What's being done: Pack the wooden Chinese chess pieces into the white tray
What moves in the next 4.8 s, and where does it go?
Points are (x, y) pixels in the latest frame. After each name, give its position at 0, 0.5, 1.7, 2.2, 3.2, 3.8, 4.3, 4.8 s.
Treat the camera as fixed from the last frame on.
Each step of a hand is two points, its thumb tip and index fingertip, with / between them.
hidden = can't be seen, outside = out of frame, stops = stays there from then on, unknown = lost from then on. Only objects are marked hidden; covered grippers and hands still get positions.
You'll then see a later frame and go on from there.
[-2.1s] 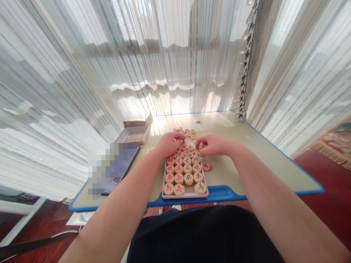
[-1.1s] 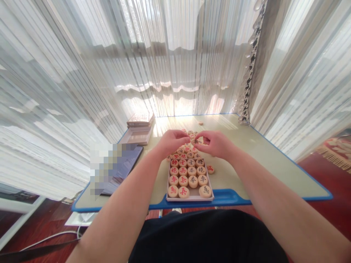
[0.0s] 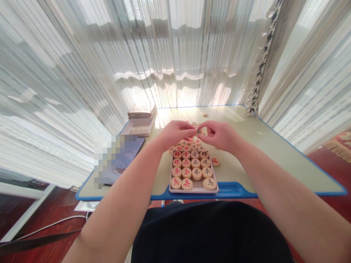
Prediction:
round wooden chess piece: hidden hidden (218, 146) (218, 146) (218, 146) (217, 150) (213, 147) (210, 198)
left hand: (197, 132)/(197, 133) (175, 122)/(176, 122) (174, 133)/(178, 128) (180, 134)/(183, 131) (193, 138)/(194, 133) (193, 136)/(195, 134) (189, 130)/(190, 130) (179, 147)/(184, 145)
right hand: (199, 136)/(198, 131) (200, 138)/(200, 135) (215, 131)/(214, 132) (214, 133)/(213, 133) (212, 149)/(214, 144) (219, 155)/(214, 149) (219, 151)/(213, 150) (207, 184)/(206, 176)

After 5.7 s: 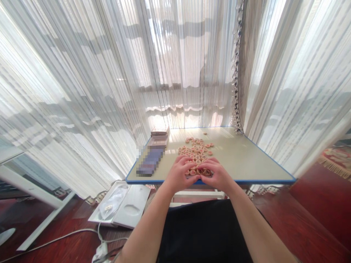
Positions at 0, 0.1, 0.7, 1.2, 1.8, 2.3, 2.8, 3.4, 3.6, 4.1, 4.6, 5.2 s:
left hand: (200, 177)/(198, 167) (199, 177)/(198, 168) (199, 181)/(200, 170) (200, 183)/(200, 173) (199, 181)/(197, 171) (198, 178)/(196, 170) (198, 177)/(196, 163) (184, 151)/(182, 151) (184, 152)/(182, 154) (185, 157)/(184, 158) (183, 156)/(183, 157) (181, 156)/(182, 157)
right hand: (201, 176)/(197, 170) (202, 175)/(197, 170) (201, 174)/(201, 173) (201, 174)/(198, 174) (203, 173)/(202, 175) (202, 175)/(201, 177) (201, 176)/(200, 175) (203, 152)/(202, 153) (200, 148)/(198, 146) (201, 152)/(202, 151) (206, 148)/(205, 144) (206, 148)/(205, 146)

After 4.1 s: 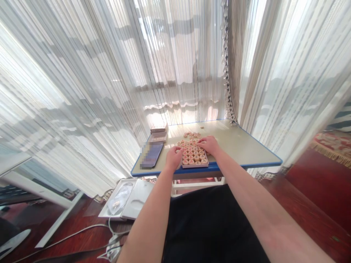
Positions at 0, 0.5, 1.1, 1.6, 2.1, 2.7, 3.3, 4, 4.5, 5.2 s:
left hand: (182, 149)/(181, 150) (180, 149)/(180, 150) (179, 149)/(179, 150) (180, 149)/(180, 151) (184, 148)/(185, 145) (185, 150)/(186, 148) (186, 151)/(185, 148) (181, 154)/(184, 147) (182, 154)/(185, 147) (189, 155)/(190, 155)
right hand: (197, 144)/(198, 143) (202, 140)/(201, 137) (201, 140)/(201, 138) (201, 144)/(201, 141) (198, 163)/(196, 161) (198, 163)/(197, 163) (198, 167)/(197, 145) (198, 168)/(197, 146) (197, 168)/(197, 146) (195, 159)/(199, 148)

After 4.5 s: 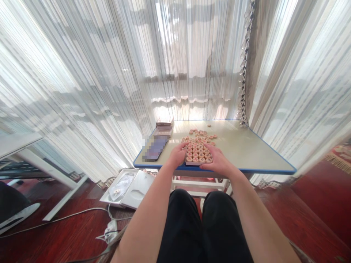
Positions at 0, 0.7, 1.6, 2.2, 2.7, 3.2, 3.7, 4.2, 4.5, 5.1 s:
left hand: (187, 149)/(190, 143) (194, 152)/(194, 152) (190, 148)/(189, 141) (190, 148)/(189, 141) (190, 149)/(191, 146) (194, 152)/(194, 154) (193, 152)/(194, 152) (190, 151)/(192, 149) (189, 150)/(191, 148) (188, 149)/(190, 147)
right hand: (201, 165)/(203, 143) (200, 156)/(205, 146) (208, 144)/(204, 145) (208, 143)/(204, 144) (207, 144)/(205, 145) (208, 144)/(206, 145) (209, 143)/(206, 144) (209, 144)/(207, 144) (206, 154)/(204, 155) (207, 152)/(205, 153)

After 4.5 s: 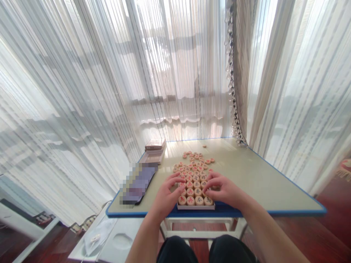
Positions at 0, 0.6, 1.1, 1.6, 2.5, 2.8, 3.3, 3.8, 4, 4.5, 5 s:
left hand: (183, 188)/(185, 184) (181, 187)/(184, 183) (179, 186)/(182, 184) (180, 190)/(183, 192) (178, 184)/(179, 182) (177, 184)/(179, 183) (176, 185)/(178, 183) (152, 147)/(154, 145) (145, 140)/(150, 143) (134, 145)/(141, 146) (143, 145)/(148, 147)
right hand: (205, 194)/(203, 195) (207, 190)/(203, 191) (207, 188)/(204, 190) (208, 185)/(205, 186) (212, 173)/(209, 172) (213, 173)/(210, 172) (213, 174)/(211, 173) (175, 151)/(172, 151) (161, 149)/(158, 152) (163, 148)/(163, 149) (162, 150)/(162, 147)

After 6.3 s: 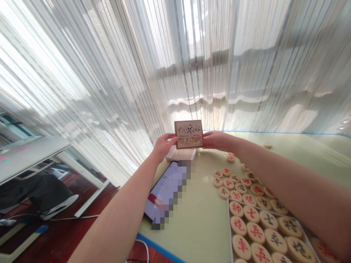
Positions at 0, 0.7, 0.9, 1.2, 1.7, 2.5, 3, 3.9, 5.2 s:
printed chess box lid: (189, 134) (180, 133) (174, 130) (235, 232) hidden outside outside outside outside
left hand: (178, 138)/(178, 136) (172, 135)/(175, 130) (166, 136)/(174, 132) (196, 182)/(203, 171) unknown
right hand: (199, 143)/(197, 140) (193, 138)/(192, 136) (194, 129)/(196, 129) (268, 212)/(256, 187) outside outside (314, 244)/(301, 257) outside/(296, 227) outside/(298, 240)

